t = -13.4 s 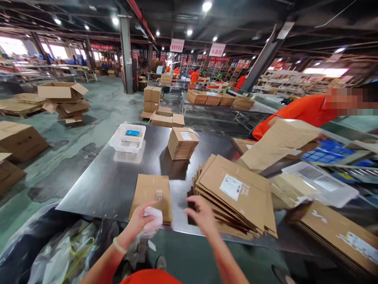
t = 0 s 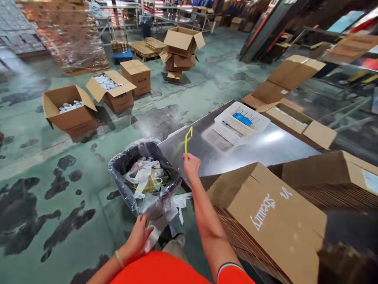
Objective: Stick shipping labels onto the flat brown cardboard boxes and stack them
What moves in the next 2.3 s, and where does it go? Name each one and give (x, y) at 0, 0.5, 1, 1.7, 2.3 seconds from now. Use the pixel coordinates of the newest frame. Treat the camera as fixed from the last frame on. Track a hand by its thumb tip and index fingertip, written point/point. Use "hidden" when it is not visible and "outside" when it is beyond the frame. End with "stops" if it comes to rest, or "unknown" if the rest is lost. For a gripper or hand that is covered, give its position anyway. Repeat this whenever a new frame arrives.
yellow plastic strap: (187, 139) (148, 149) (152, 181) stops
strip of white shipping labels: (154, 233) (148, 237) (175, 213) (211, 245) (250, 240)
left hand: (150, 228)/(150, 218) (149, 236)/(150, 224) (177, 217)/(179, 198) (220, 254)/(213, 232) (262, 271)/(247, 253)
right hand: (184, 154)/(181, 160) (157, 175)/(158, 184) (184, 207)/(177, 203) (217, 241)/(215, 236) (282, 215)/(284, 221)

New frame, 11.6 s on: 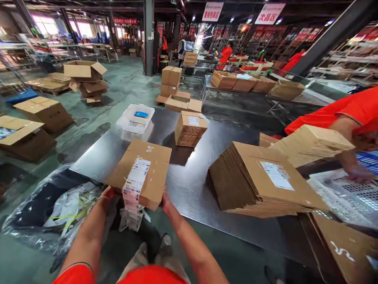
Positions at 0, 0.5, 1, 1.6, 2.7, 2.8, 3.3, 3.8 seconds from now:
strip of white shipping labels: (133, 192) (133, 192) (138, 199) (88, 247) (119, 218) (117, 217) (106, 215) hidden
single flat Sbeauty box: hidden (153, 170) (153, 170) (153, 170) (178, 176) (173, 174) (149, 171) (151, 164)

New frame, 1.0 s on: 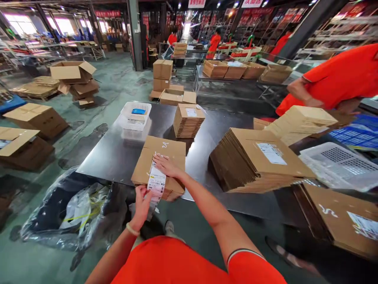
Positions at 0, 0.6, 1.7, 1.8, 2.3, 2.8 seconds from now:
strip of white shipping labels: (155, 185) (119, 230) (145, 201) (144, 201) (132, 201) hidden
single flat Sbeauty box: (160, 162) (160, 162) (183, 165) (178, 164) (156, 163) (158, 157)
left hand: (151, 189)/(145, 188) (129, 214)/(129, 220) (140, 180)/(139, 173) (138, 178)/(136, 170) (137, 185)/(137, 177) (149, 192)/(156, 185)
right hand: (154, 165)/(150, 160) (150, 163)/(156, 151) (208, 181)/(204, 179) (204, 179)/(200, 176) (160, 189)/(157, 177) (168, 171)/(160, 165)

